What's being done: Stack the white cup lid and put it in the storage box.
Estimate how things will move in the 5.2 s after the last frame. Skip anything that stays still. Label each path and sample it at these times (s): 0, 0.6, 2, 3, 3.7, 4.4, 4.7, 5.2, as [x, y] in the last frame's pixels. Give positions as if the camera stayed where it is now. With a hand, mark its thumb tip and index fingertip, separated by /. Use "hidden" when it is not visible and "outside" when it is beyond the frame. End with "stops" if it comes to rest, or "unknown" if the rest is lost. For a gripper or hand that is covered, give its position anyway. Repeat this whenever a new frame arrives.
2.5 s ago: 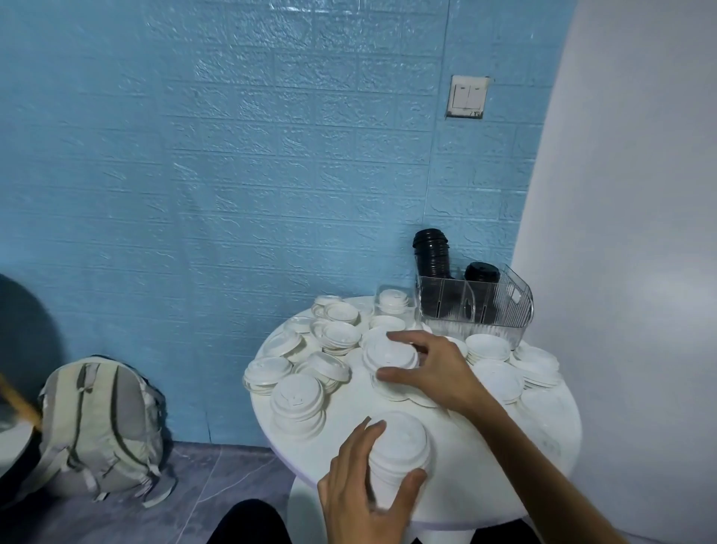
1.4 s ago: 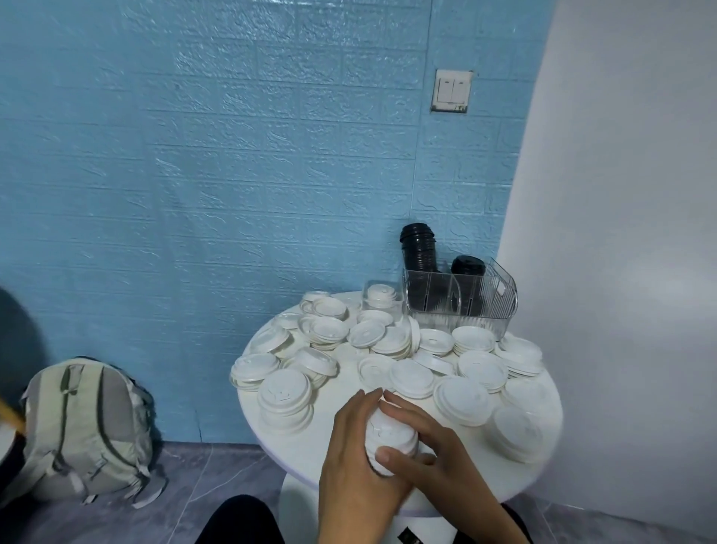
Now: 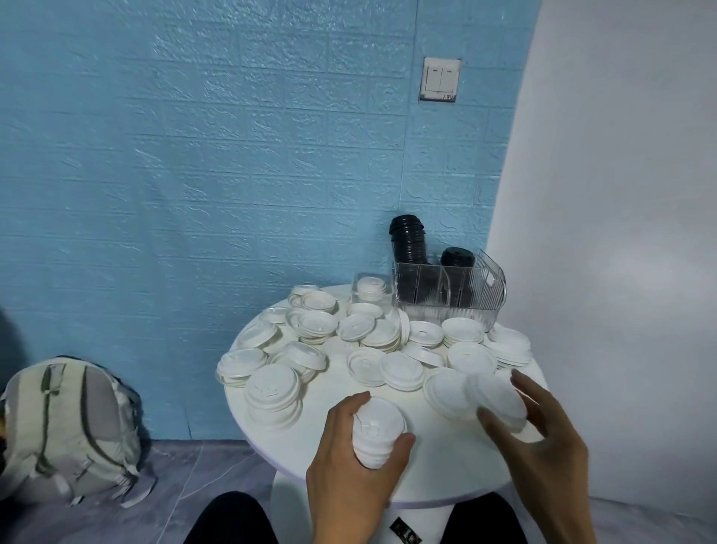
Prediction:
white cup lid: [496, 398] [373, 416] hidden hidden hidden hidden hidden hidden
white cup lid: hidden [505, 425] [387, 409] [377, 415] [378, 415] [378, 415] [370, 412] hidden
white cup lid: [450, 390] [450, 390] [450, 390] [450, 390] [450, 390] [461, 396] [416, 393] [369, 413]
left hand: [419, 447]/[377, 400] [397, 445]/[339, 377] [410, 441]/[358, 383] [409, 435]/[363, 387] [413, 434]/[368, 390] [415, 445]/[365, 387] [412, 439]/[359, 378] [393, 447]/[346, 376]
right hand: [476, 421]/[507, 378] [369, 453]/[368, 427] [377, 434]/[398, 384] [363, 451]/[370, 401] [404, 405]/[412, 377] [436, 409]/[466, 371] [396, 416]/[416, 371] [357, 442]/[350, 394]

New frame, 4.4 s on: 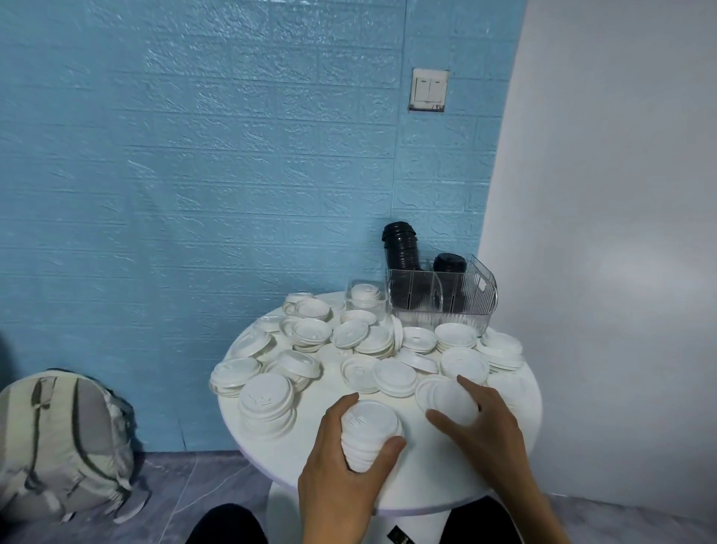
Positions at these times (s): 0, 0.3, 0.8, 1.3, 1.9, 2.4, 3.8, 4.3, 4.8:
white cup lid: [451, 402] [405, 400] [358, 420] [363, 422] [360, 429] [366, 429] hidden hidden hidden
white cup lid: hidden hidden [437, 399] [437, 399] [437, 399] [437, 399] [384, 397] [372, 418] [375, 421]
left hand: [407, 451]/[358, 394] [405, 446]/[351, 386] [385, 454]/[339, 384] unknown
right hand: [429, 415]/[459, 376] [389, 423]/[408, 377] [350, 450]/[343, 402] [354, 438]/[349, 401] [362, 448]/[354, 404] [416, 402]/[432, 365] [377, 422]/[405, 392] [362, 436]/[362, 413] [365, 445]/[361, 402]

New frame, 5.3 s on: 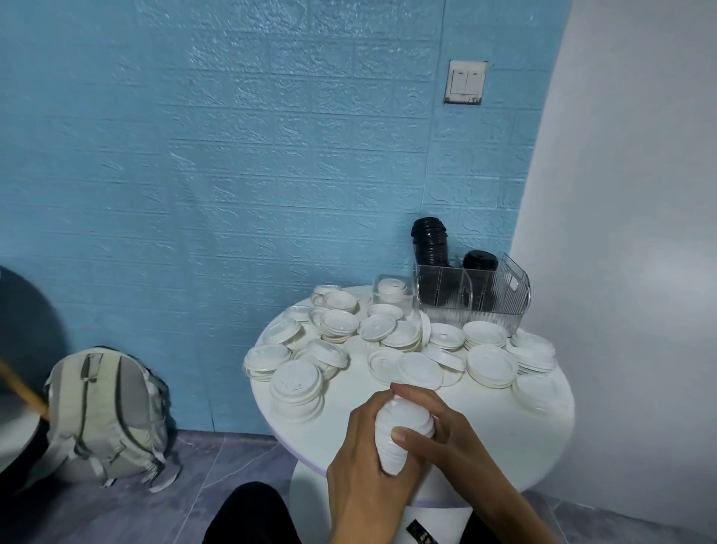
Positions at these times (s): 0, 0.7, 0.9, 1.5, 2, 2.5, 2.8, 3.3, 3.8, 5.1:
white cup lid: [419, 369] [420, 361] [414, 363] [414, 363] [394, 401] [397, 401] [401, 405] [404, 408] [405, 405] hidden
white cup lid: [445, 358] [445, 358] [445, 358] [445, 358] [445, 358] [445, 358] [445, 358] [445, 358] [437, 353] [401, 394]
left hand: [427, 451]/[400, 387] [425, 445]/[386, 383] [427, 444]/[387, 384] [428, 444]/[391, 383] [422, 443]/[373, 374] [432, 446]/[374, 375] [427, 435]/[382, 371] [425, 435]/[399, 386] [426, 441]/[393, 385] [422, 435]/[377, 384]
right hand: [393, 440]/[391, 395] [398, 367]/[420, 350] [395, 372]/[413, 357] [415, 364]/[423, 358] [409, 421]/[402, 397] [389, 422]/[385, 387] [394, 426]/[388, 391] [398, 429]/[392, 387] [421, 354]/[433, 344] [390, 429]/[395, 367]

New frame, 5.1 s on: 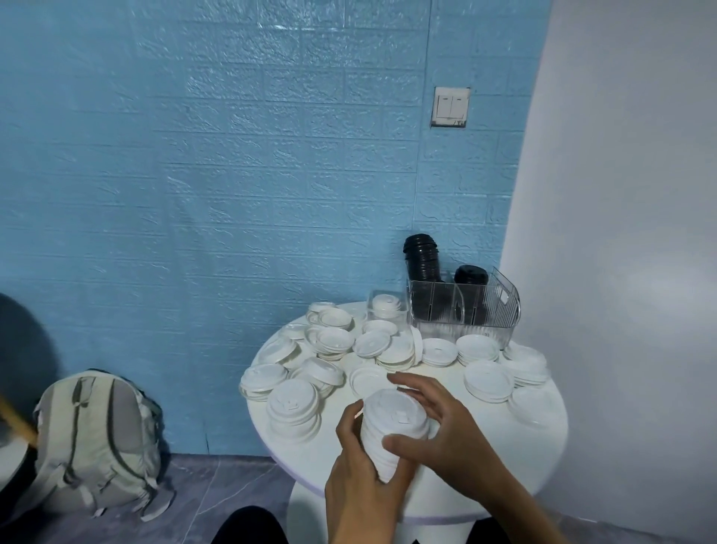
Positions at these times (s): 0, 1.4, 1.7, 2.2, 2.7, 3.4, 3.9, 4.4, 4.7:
white cup lid: [421, 391] [421, 391] [431, 410] [418, 398] [430, 362] [411, 404] [397, 409] [397, 411] [384, 401]
left hand: [416, 451]/[372, 401] [424, 454]/[386, 397] [430, 458]/[386, 396] [427, 457]/[389, 398] [425, 458]/[387, 396] [418, 446]/[371, 388] [386, 420]/[379, 394] [379, 426]/[384, 399] [406, 442]/[379, 398]
right hand: [386, 446]/[389, 384] [431, 394]/[424, 378] [409, 435]/[412, 390] [400, 441]/[387, 387] [419, 394]/[421, 345] [391, 439]/[388, 398] [382, 441]/[385, 392] [387, 446]/[386, 394] [394, 374]/[369, 380]

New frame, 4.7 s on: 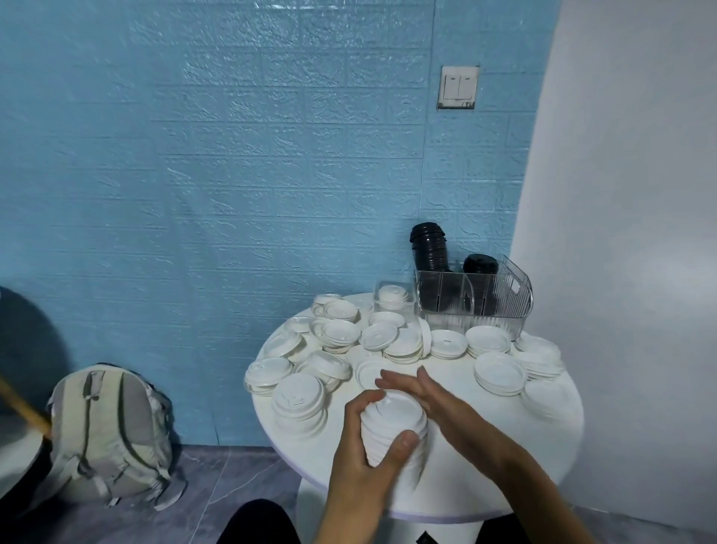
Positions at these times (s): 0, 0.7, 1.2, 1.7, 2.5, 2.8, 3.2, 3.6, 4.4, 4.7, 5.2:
white cup lid: [374, 372] [373, 373] [402, 343] [389, 405] [393, 410] [395, 413] [393, 412] [393, 414] [394, 411] [394, 414] hidden
white cup lid: hidden hidden [368, 384] [368, 384] [368, 384] [368, 384] [368, 384] [368, 384] [411, 356] [409, 370] [393, 405]
left hand: [416, 441]/[387, 394] [424, 445]/[388, 395] [419, 445]/[391, 395] [418, 444]/[362, 392] [404, 427]/[378, 387] [398, 433]/[380, 391] [393, 436]/[377, 395] [395, 432]/[380, 395] [399, 435]/[380, 396] [415, 441]/[381, 395] [417, 443]/[374, 383]
right hand: [403, 369]/[376, 375] [362, 389]/[372, 356] [384, 362]/[393, 316] [391, 440]/[406, 391] [393, 428]/[387, 392] [394, 439]/[390, 394] [395, 444]/[385, 395] [377, 369]/[378, 341] [399, 362]/[400, 320] [417, 386]/[421, 350] [408, 424]/[397, 389]

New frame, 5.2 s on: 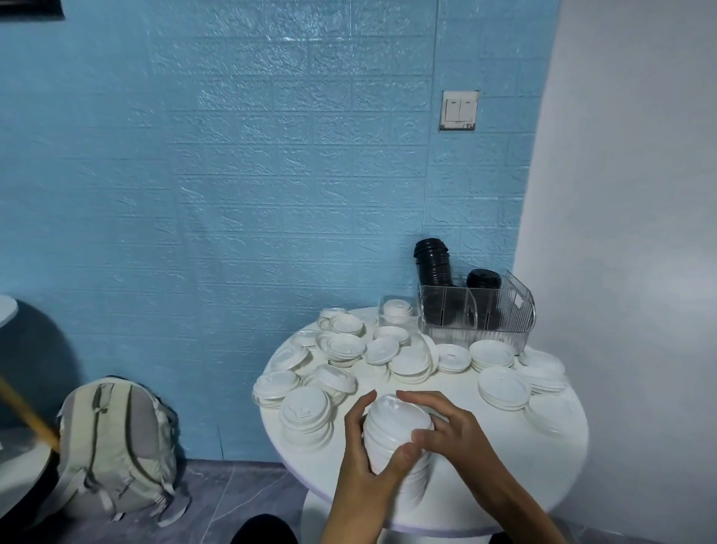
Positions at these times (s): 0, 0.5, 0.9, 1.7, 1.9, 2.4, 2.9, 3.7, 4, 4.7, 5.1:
white cup lid: [550, 414] [550, 414] [550, 414] [550, 414] [550, 414] [551, 411] [484, 384] [403, 412] [402, 412] stops
left hand: [421, 455]/[379, 396] [406, 442]/[380, 396] [407, 445]/[382, 401] [408, 452]/[383, 402] [409, 454]/[386, 403] [409, 455]/[385, 405] [409, 454]/[385, 402] [416, 456]/[381, 403] [410, 454]/[382, 401] [390, 405]/[388, 388] [379, 412]/[384, 394]
right hand: [412, 436]/[401, 402] [402, 434]/[393, 404] [405, 438]/[392, 404] [527, 415]/[570, 372] [521, 424]/[565, 387] [518, 419]/[554, 392] [451, 413]/[473, 363] [392, 434]/[390, 396] [399, 435]/[386, 405] [404, 401]/[392, 390] [412, 410]/[387, 410]

